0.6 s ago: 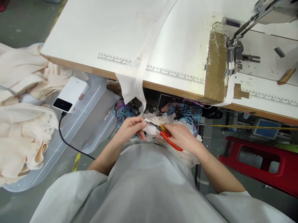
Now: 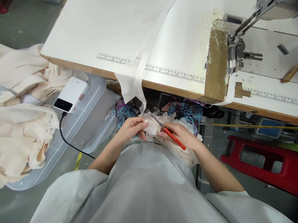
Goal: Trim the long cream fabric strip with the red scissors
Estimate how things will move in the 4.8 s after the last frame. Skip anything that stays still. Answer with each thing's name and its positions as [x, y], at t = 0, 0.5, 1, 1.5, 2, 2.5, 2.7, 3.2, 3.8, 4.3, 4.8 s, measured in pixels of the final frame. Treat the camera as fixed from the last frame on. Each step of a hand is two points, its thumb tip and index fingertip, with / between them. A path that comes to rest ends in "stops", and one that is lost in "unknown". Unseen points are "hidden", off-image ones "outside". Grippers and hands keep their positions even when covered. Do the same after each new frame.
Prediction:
red-handled scissors: [168, 132] [166, 132] [163, 136] [163, 137] [163, 138] [166, 130] [163, 125] [223, 127] [230, 169] [171, 137] [168, 136]
long cream fabric strip: [140, 68] [139, 66] [138, 68] [139, 68] [139, 69] [139, 67] [141, 62] [136, 67] [165, 57] [164, 59] [164, 61]
left hand: [152, 123]/[148, 129] [152, 121]/[149, 129] [151, 121]/[147, 129] [151, 122]/[148, 129] [150, 123]/[147, 130] [154, 123]/[150, 130] [154, 122]/[153, 124] [137, 62]/[134, 59] [150, 123]/[147, 127] stops
right hand: [156, 134]/[168, 136] [154, 134]/[164, 137] [152, 138]/[163, 141] [153, 139]/[165, 142] [153, 140]/[168, 142] [154, 134]/[157, 132] [152, 129]/[157, 129] [198, 128]/[197, 128] [214, 165]/[220, 170] [161, 141]/[174, 140] [158, 137]/[172, 138]

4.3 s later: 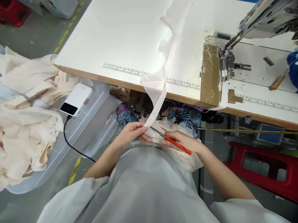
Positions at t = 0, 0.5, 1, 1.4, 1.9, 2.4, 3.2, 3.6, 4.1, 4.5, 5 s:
red-handled scissors: [171, 140] [168, 139] [167, 140] [164, 137] [172, 136] [176, 136] [175, 136] [170, 136] [167, 136] [165, 136] [164, 135]
long cream fabric strip: [163, 69] [163, 71] [163, 72] [163, 72] [166, 64] [166, 64] [138, 68] [138, 71] stops
left hand: [150, 127]/[149, 132] [150, 127]/[147, 132] [150, 127]/[147, 132] [150, 127]/[145, 133] [149, 125]/[146, 130] [147, 107]/[145, 102] [152, 129]/[148, 132] [152, 124]/[151, 129] [148, 123]/[146, 131] stops
right hand: [161, 144]/[174, 143] [158, 140]/[171, 141] [157, 139]/[171, 142] [155, 138]/[167, 139] [159, 136]/[173, 137] [164, 136]/[173, 139] [164, 138]/[174, 140] [160, 140]/[171, 140] [157, 139]/[169, 140] [156, 138]/[170, 140] [155, 135]/[167, 138]

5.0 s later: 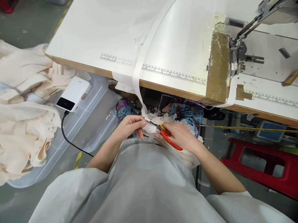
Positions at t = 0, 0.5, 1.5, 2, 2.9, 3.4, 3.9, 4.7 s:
red-handled scissors: [165, 133] [171, 129] [291, 180] [233, 159] [167, 134] [166, 133] [167, 132] [182, 135]
long cream fabric strip: [138, 65] [139, 66] [146, 74] [161, 60] [162, 61] [162, 61] [165, 56] [150, 55]
left hand: [149, 122]/[146, 129] [152, 123]/[148, 129] [137, 48]/[141, 61] [150, 125]/[148, 126] [150, 123]/[146, 128] [150, 123]/[145, 128] [148, 121]/[146, 126] [125, 112]/[124, 113]
right hand: [156, 133]/[168, 135] [158, 133]/[169, 134] [265, 166]/[256, 178] unknown

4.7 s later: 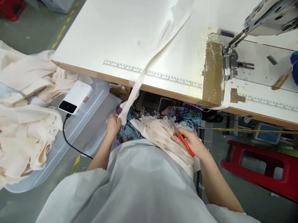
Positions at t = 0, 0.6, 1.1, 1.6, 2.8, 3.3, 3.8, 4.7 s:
red-handled scissors: [181, 136] [168, 134] [166, 134] [166, 134] [179, 124] [203, 144] [227, 166] [165, 132]
long cream fabric strip: [150, 61] [128, 68] [126, 71] [126, 71] [133, 59] [137, 90] [148, 59] [149, 66]
left hand: [125, 114]/[124, 115] [148, 123]/[146, 129] [147, 122]/[144, 128] [147, 122]/[145, 128] [139, 81]/[135, 74] [126, 66]/[123, 70] [141, 117]/[140, 121] [145, 122]/[143, 127]
right hand: [169, 137]/[178, 140] [159, 139]/[170, 139] [155, 138]/[170, 136] [155, 136]/[171, 136] [169, 124]/[170, 124] unknown

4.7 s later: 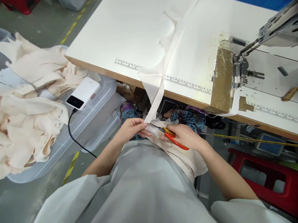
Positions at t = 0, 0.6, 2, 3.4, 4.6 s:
red-handled scissors: [169, 134] [168, 134] [187, 137] [174, 136] [174, 136]
long cream fabric strip: [162, 68] [162, 69] [157, 60] [176, 71] [177, 72]
left hand: [151, 123]/[148, 128] [150, 124]/[147, 129] [128, 112]/[127, 112] [156, 123]/[152, 130] [158, 126]/[153, 132]
right hand: [160, 136]/[173, 137] [160, 135]/[172, 137] [175, 138]/[182, 140] [163, 140]/[178, 138] [163, 137]/[176, 137]

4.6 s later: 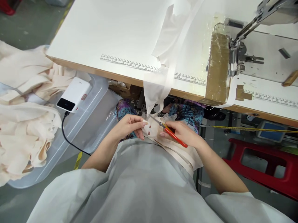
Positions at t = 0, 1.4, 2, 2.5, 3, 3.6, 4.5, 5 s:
red-handled scissors: [169, 132] hidden [190, 139] [196, 149] [178, 139] [172, 133] [168, 131] [183, 135]
long cream fabric strip: [167, 64] [160, 52] [177, 74] [179, 78] [179, 60] [174, 62] [174, 61] [177, 49]
left hand: [151, 123]/[147, 129] [139, 115]/[142, 117] [156, 127]/[150, 128] [166, 126]/[158, 125] [159, 125]/[154, 127] [156, 123]/[151, 127] [155, 124]/[149, 129] [147, 119]/[147, 112]

